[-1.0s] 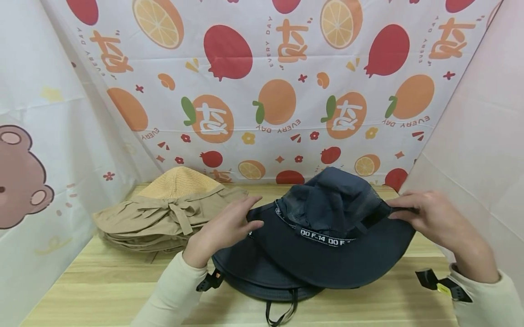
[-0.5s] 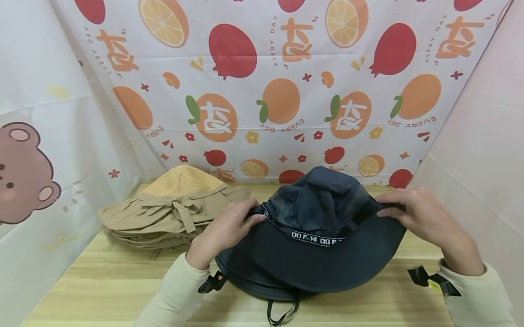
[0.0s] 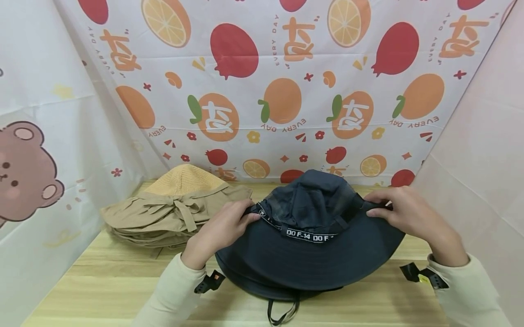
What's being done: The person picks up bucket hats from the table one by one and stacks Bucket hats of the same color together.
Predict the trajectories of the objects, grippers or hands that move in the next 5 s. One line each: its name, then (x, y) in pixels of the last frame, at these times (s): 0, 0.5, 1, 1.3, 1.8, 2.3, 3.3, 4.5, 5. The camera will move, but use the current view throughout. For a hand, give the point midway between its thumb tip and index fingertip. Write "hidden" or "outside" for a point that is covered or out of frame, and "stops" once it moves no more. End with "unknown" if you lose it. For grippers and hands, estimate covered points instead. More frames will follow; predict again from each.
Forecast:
navy bucket hat with lettered band: (314, 231) (306, 235) (301, 239) (300, 241) (298, 242) (296, 243) (287, 243) stops
left hand: (244, 217) (241, 218) (236, 225) (235, 227) (233, 226) (232, 223) (222, 228) (224, 234) (232, 228)
right hand: (352, 211) (343, 209) (336, 213) (335, 215) (329, 216) (326, 216) (312, 216) (313, 221) (313, 221)

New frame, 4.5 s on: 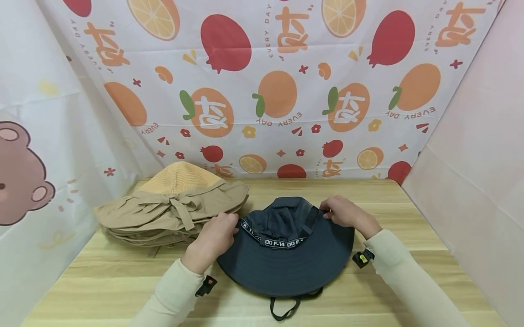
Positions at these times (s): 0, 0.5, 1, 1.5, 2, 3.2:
left hand: (221, 232) (229, 226) (235, 233) (236, 235) (250, 248) unknown
right hand: (311, 216) (310, 216) (306, 218) (303, 215) (293, 227) (292, 230)

